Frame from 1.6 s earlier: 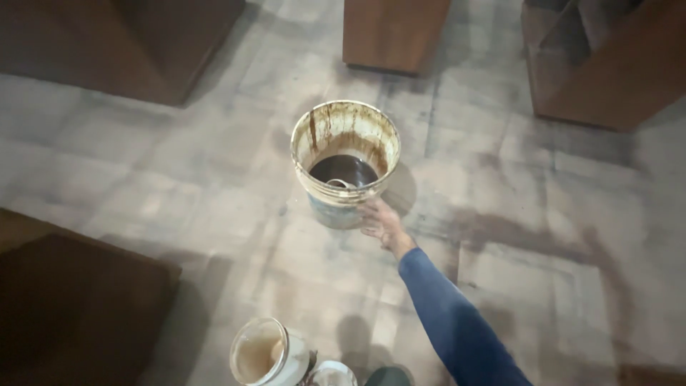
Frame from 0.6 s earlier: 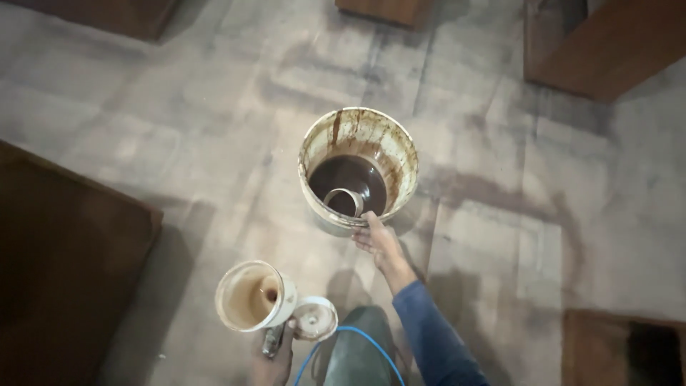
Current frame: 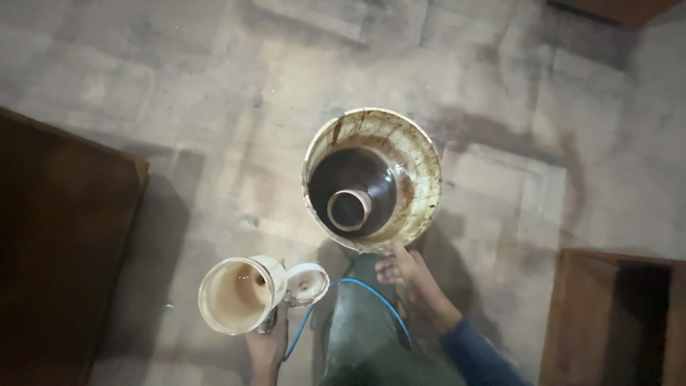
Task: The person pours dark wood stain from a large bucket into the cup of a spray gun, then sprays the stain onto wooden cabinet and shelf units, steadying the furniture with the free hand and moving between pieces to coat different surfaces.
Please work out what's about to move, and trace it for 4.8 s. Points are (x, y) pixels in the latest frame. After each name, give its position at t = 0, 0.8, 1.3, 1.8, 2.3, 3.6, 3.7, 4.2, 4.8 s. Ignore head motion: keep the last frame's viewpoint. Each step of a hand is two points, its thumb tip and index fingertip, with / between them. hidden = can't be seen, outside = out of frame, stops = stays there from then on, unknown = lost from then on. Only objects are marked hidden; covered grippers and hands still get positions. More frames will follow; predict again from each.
spray gun with white cup: (249, 295) (267, 302) (275, 297) (273, 289) (308, 259) (326, 236) stops
round white spray cup lid: (305, 284) (318, 290) (322, 287) (317, 281) (323, 291) (332, 276) stops
stained plastic scoop mug: (348, 209) (338, 203) (332, 190) (333, 199) (362, 185) (337, 212) (336, 212) (318, 221) (282, 245)
left hand: (285, 300)/(278, 290) (290, 312)/(283, 299) (292, 312)/(287, 302) (289, 307)/(273, 289) (298, 297)/(293, 277) (311, 283)/(303, 250) (313, 277)/(303, 249) (316, 272)/(303, 250) (308, 274)/(303, 248)
right hand: (395, 242)/(380, 253) (358, 209)/(365, 198) (338, 205)/(341, 198) (357, 201)/(364, 205) (393, 179)/(390, 188) (406, 184)/(407, 184) (406, 183)/(410, 183) (400, 186)/(410, 181) (390, 201)/(401, 192)

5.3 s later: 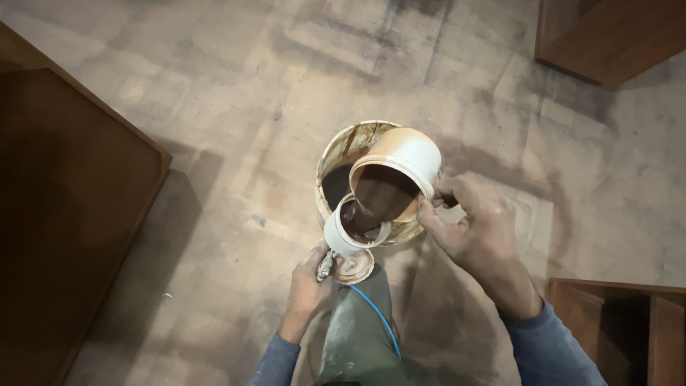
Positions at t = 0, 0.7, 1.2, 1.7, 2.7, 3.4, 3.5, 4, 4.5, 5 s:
spray gun with white cup: (349, 232) (349, 233) (336, 252) (329, 250) (536, 337) outside outside outside (487, 365) (508, 385)
round white spray cup lid: (354, 265) (352, 267) (350, 282) (350, 281) (509, 377) outside outside outside outside (537, 385)
stained plastic scoop mug: (394, 174) (396, 182) (380, 193) (375, 222) (431, 226) hidden hidden hidden hidden hidden
left hand: (333, 263)/(329, 240) (331, 268)/(329, 241) (319, 287)/(323, 263) (323, 282)/(319, 260) (502, 364)/(509, 343) outside outside outside/(527, 385) (457, 376)/(479, 361) outside/(495, 377)
right hand: (424, 201)/(434, 189) (430, 203)/(440, 196) (400, 200)/(396, 208) (374, 205)/(376, 207) outside/(515, 354) outside outside outside outside outside

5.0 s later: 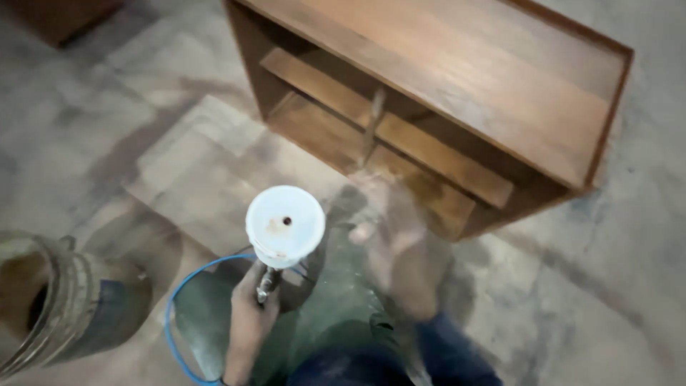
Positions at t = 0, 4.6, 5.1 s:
spray gun with white cup: (280, 247) (380, 196) (362, 185)
round white spray cup lid: (285, 221) (374, 166) (343, 164)
left hand: (273, 284)/(269, 258) (384, 236)/(387, 232) (381, 218)/(378, 218)

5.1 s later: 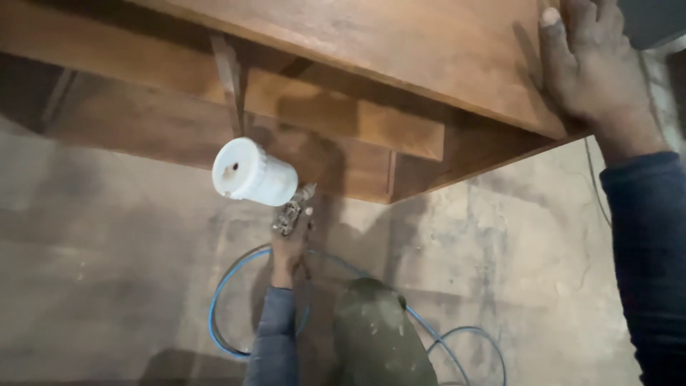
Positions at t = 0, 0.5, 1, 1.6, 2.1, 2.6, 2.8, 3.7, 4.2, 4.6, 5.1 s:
spray gun with white cup: (271, 184) (252, 214) (254, 214) (262, 214) (261, 213) (287, 183) (298, 223) (386, 235) (293, 185) (361, 180) (299, 160)
round white spray cup lid: (236, 167) (224, 185) (223, 187) (229, 188) (230, 180) (254, 150) (283, 186) (377, 187) (283, 115) (333, 123) (278, 115)
left hand: (309, 215)/(306, 216) (277, 256)/(274, 251) (282, 253)/(281, 251) (289, 254)/(288, 248) (283, 263)/(283, 253) (311, 224)/(305, 208) (305, 270)/(306, 250) (404, 295)/(394, 268) (336, 253)/(315, 225) (391, 245)/(374, 226) (332, 204)/(311, 191)
right hand: (551, 25)/(566, 0) (559, 29)/outside (549, 37)/(575, 9) (528, 42)/(564, 13) (516, 42)/(544, 15) (509, 51)/(541, 15) (506, 54)/(539, 19) (501, 51)/(525, 25) (493, 53)/(522, 21) (482, 60)/(511, 24) (485, 63)/(511, 27)

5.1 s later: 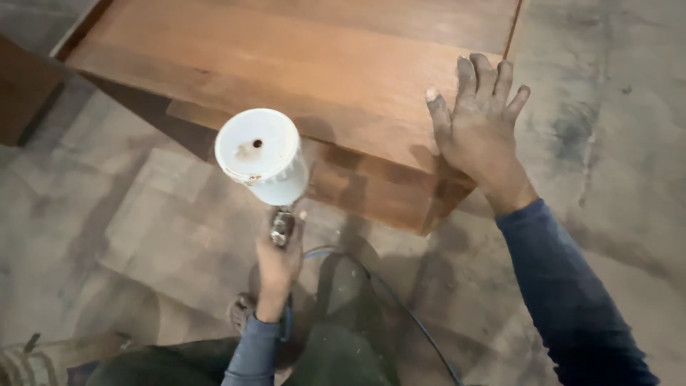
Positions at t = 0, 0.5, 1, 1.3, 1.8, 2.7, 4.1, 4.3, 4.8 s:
spray gun with white cup: (273, 179) (286, 165) (301, 164) (341, 177) (204, 184) (87, 134) (98, 151) (126, 157) (68, 172)
round white spray cup lid: (257, 144) (260, 134) (280, 138) (323, 145) (165, 162) (42, 112) (65, 114) (84, 117) (26, 136)
left hand: (298, 217)/(284, 204) (318, 208)/(308, 196) (325, 196)/(315, 185) (356, 219)/(350, 201) (244, 209)/(237, 197) (137, 155)/(126, 149) (136, 191)/(115, 178) (163, 209)/(163, 202) (116, 213)/(102, 200)
right hand: (434, 99)/(468, 62) (428, 98)/(461, 63) (425, 96)/(459, 61) (423, 96)/(457, 61) (428, 97)/(465, 61) (462, 131)/(490, 110) (495, 114)/(505, 111) (511, 114)/(520, 121) (518, 119)/(519, 118)

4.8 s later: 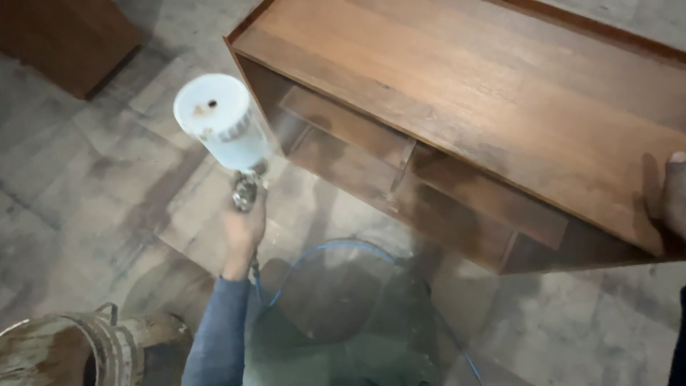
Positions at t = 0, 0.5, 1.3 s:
spray gun with white cup: (234, 143) (254, 184) (261, 157)
round white spray cup lid: (212, 104) (226, 149) (235, 115)
left hand: (264, 187)/(251, 173) (284, 228)/(279, 217) (288, 212)/(290, 205)
right hand: (660, 160)/(650, 160) (675, 155)/(666, 153) (678, 159)/outside

